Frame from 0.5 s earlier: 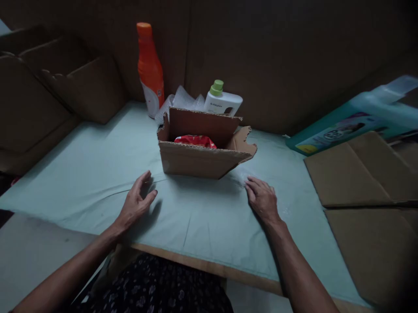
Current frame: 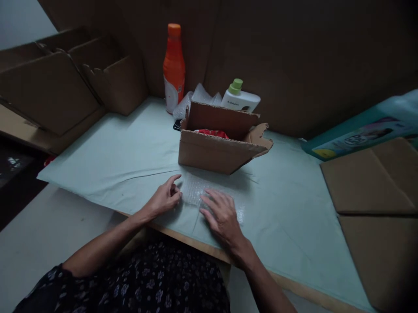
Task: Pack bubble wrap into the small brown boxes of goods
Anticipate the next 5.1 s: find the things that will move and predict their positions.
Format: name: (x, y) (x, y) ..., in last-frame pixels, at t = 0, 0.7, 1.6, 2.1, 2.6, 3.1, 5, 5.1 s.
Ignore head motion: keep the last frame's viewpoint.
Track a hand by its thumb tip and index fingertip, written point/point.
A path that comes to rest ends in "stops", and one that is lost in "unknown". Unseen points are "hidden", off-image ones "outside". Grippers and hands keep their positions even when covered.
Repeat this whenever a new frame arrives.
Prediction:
small brown box with red snack bag: (221, 142) (239, 145) (237, 147) (237, 147) (237, 147) (237, 147) (244, 137) (242, 138)
bubble wrap sheet: (210, 197) (211, 197) (208, 197) (201, 219) (205, 206) (202, 207) (290, 139) (278, 138)
right hand: (203, 208)/(199, 198) (246, 182)/(252, 173) (232, 198)/(233, 197) (205, 258)/(199, 247) (214, 236)/(215, 219) (210, 229)/(205, 221) (306, 147)/(310, 140) (289, 138)/(289, 137)

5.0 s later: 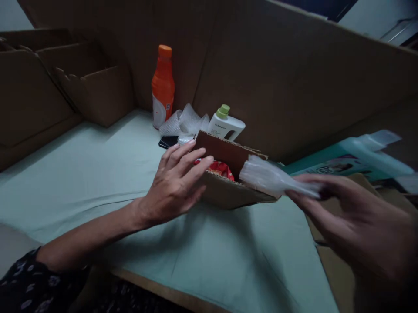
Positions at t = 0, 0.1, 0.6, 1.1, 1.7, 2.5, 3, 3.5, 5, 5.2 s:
small brown box with red snack bag: (229, 174) (227, 172) (227, 166) (226, 173) (238, 188) (340, 213) (343, 208) (298, 190) stops
bubble wrap sheet: (274, 179) (261, 171) (241, 175) (241, 168) (251, 187) (322, 225) (339, 224) hidden hidden hidden
small brown box with clear cracker bag: (95, 89) (95, 89) (95, 89) (95, 89) (95, 89) (95, 89) (95, 89) (95, 89) (136, 185) (183, 192)
left hand: (202, 186)/(214, 167) (198, 175)/(208, 170) (198, 177)/(212, 165) (197, 188)/(190, 159) (193, 192)/(192, 166) (275, 203)/(278, 185) (281, 220)/(292, 209) (211, 266)/(217, 251) (104, 201)/(103, 192) (128, 207)/(133, 192)
right hand: (290, 190)/(293, 181) (271, 174)/(272, 172) (255, 173)/(249, 167) (237, 196)/(240, 195) (245, 216)/(248, 217) (306, 237)/(327, 234) (304, 238)/(313, 236) (220, 226)/(220, 214) (178, 191)/(170, 185) (200, 157)/(198, 153)

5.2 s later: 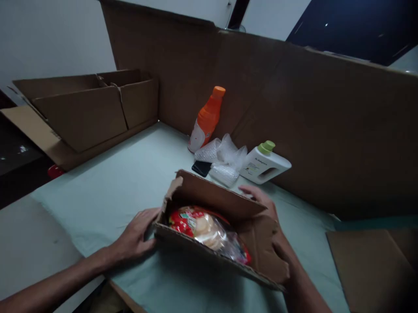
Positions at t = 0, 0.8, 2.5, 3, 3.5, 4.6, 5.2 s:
small brown box with clear cracker bag: (219, 235) (213, 228) (241, 258) (251, 231) (253, 216) (258, 215) (258, 215)
bubble wrap sheet: (232, 151) (288, 244) (335, 287) (311, 247) outside (211, 292) (202, 275)
left hand: (157, 235)/(162, 217) (156, 239)/(159, 227) (186, 308)/(190, 297) (228, 277)/(233, 264) (213, 242)/(217, 237) (190, 262)/(199, 256) (180, 260)/(184, 240)
right hand: (239, 196)/(235, 190) (308, 269)/(310, 266) (338, 282)/(333, 278) (304, 248)/(303, 251) outside (232, 306)/(228, 283) (229, 274)/(228, 260)

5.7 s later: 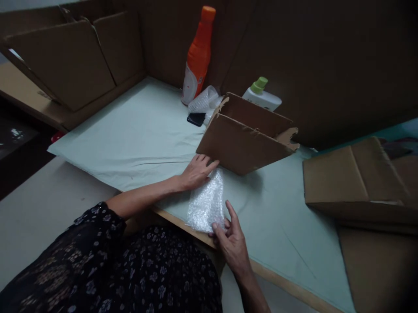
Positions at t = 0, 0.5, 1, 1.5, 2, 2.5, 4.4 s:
bubble wrap sheet: (206, 202) (205, 194) (202, 197) (205, 192) (207, 190) (209, 202) (231, 120)
left hand: (206, 176)/(217, 162) (195, 211)/(204, 203) (195, 215)/(205, 199) (197, 205)/(205, 193) (197, 195)/(205, 185) (199, 203)/(208, 194) (212, 149)/(212, 119)
right hand: (214, 221)/(224, 202) (220, 224)/(221, 211) (209, 209)/(204, 208) (212, 211)/(209, 202) (211, 191)/(213, 187) (213, 200)/(213, 197) (272, 166)/(281, 158)

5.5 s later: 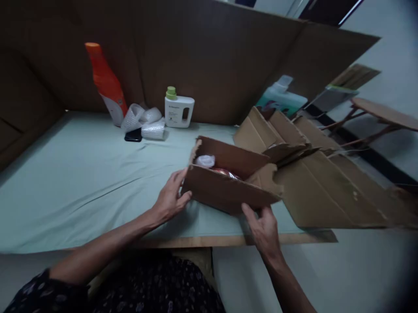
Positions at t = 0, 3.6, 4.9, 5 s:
brown box with white carton: hidden (167, 142) (163, 133) (149, 138)
long bubble wrap strip: (133, 117) (133, 117) (106, 180) (100, 196)
left hand: (189, 193)/(190, 170) (154, 194)/(148, 161) (97, 173)/(97, 176) (96, 182)/(98, 183)

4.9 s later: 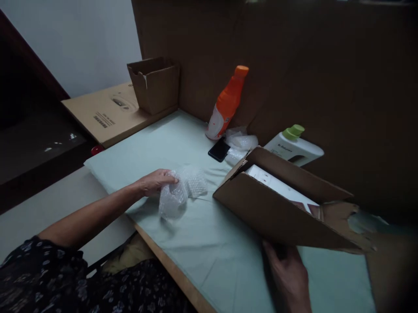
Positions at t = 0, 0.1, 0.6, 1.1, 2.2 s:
brown box with white carton: (287, 202) (277, 208) stops
long bubble wrap strip: (181, 191) (170, 205) (180, 255) (221, 243) (219, 236)
left hand: (180, 183)/(176, 182) (176, 193)/(175, 191) (172, 252)/(176, 250) (198, 201)/(207, 183) (180, 229)/(191, 216)
right hand: (265, 240)/(273, 239) (266, 255)/(268, 255) (222, 252)/(217, 241) (273, 260)/(295, 253) (249, 274)/(249, 257)

